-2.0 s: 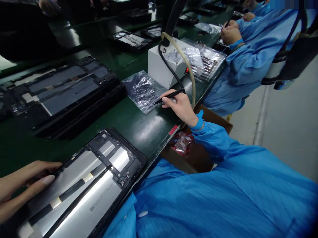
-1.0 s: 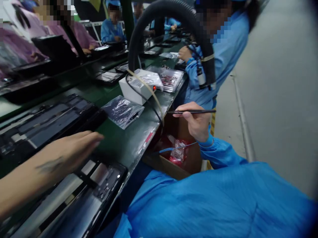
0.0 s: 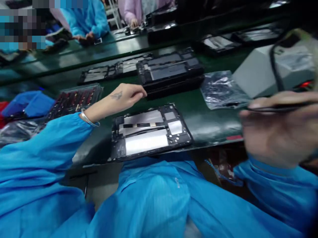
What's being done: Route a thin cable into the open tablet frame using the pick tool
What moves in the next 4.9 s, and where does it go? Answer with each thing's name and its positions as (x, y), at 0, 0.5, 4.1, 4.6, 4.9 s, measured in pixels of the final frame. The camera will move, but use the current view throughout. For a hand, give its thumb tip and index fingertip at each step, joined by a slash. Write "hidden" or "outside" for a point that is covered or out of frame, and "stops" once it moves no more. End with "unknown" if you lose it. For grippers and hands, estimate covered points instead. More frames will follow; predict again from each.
black pick tool: (281, 108) (153, 95) (147, 88) (133, 94) (134, 95)
open tablet frame with silver battery: (149, 132) (148, 137) (143, 137) stops
thin black flex cable: hidden hidden (58, 91) (123, 100) (123, 98)
left hand: (147, 98)/(150, 100) (140, 115)/(145, 115) (53, 82)/(55, 82) (130, 125)/(134, 120) (130, 123)/(133, 118)
right hand: (272, 97)/(253, 94) (146, 99)/(147, 103) (135, 96)/(136, 97) (120, 99)/(125, 105) (121, 102)/(124, 107)

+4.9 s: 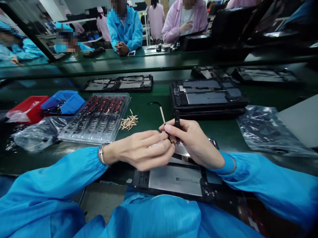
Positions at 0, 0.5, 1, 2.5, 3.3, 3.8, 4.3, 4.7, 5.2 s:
black pick tool: (177, 122) (175, 130) (174, 122) (190, 114) (190, 125) (189, 127) (188, 129) (193, 121) (197, 116)
thin black flex cable: (164, 122) (165, 124) (161, 118) (173, 117) hidden hidden (169, 144) (165, 134) (171, 121)
beige adhesive backing strip: (162, 115) (166, 116) hidden hidden hidden (142, 123) stops
left hand: (167, 151)/(171, 147) (160, 129)/(157, 130) (128, 120)/(129, 121) (171, 123)/(170, 117) (162, 128)/(161, 129) (109, 183)/(113, 180) (128, 151)/(136, 139) (148, 124)/(151, 117) (169, 119)/(165, 122)
right hand: (163, 127)/(162, 131) (165, 132)/(161, 135) (163, 126)/(164, 132) (172, 117)/(173, 124) (170, 130)/(172, 136) unknown

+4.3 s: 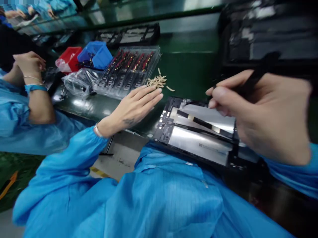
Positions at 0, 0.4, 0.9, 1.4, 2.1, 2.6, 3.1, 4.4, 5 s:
black pick tool: (254, 78) (268, 65) (287, 53) (254, 81) (255, 116) (250, 116) (248, 116) (243, 116) (263, 160)
thin black flex cable: (209, 100) (207, 86) (224, 69) (208, 69) (218, 110) (217, 112) (216, 113) (219, 112) (229, 106)
left hand: (152, 109)/(162, 100) (180, 82)/(185, 74) (221, 65)/(211, 73) (213, 75)/(211, 82) (190, 101)/(198, 100) (197, 113)/(205, 110) (197, 114)/(202, 112) (197, 111)/(213, 110) (221, 104)/(210, 109)
right hand: (215, 90)/(211, 97) (225, 72)/(223, 84) (255, 51)/(231, 69) (222, 79)/(222, 88) (241, 115)/(239, 120) (240, 116)/(237, 121) (239, 115)/(236, 121) (240, 116)/(242, 121) (266, 170)/(203, 142)

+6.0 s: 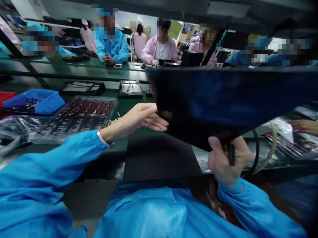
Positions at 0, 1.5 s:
black pick tool: (231, 153) (189, 157)
open tablet frame with silver battery: (219, 102) (161, 152)
left hand: (165, 109)/(162, 117) (144, 127)/(145, 123)
right hand: (210, 135)/(213, 134) (180, 167)/(169, 159)

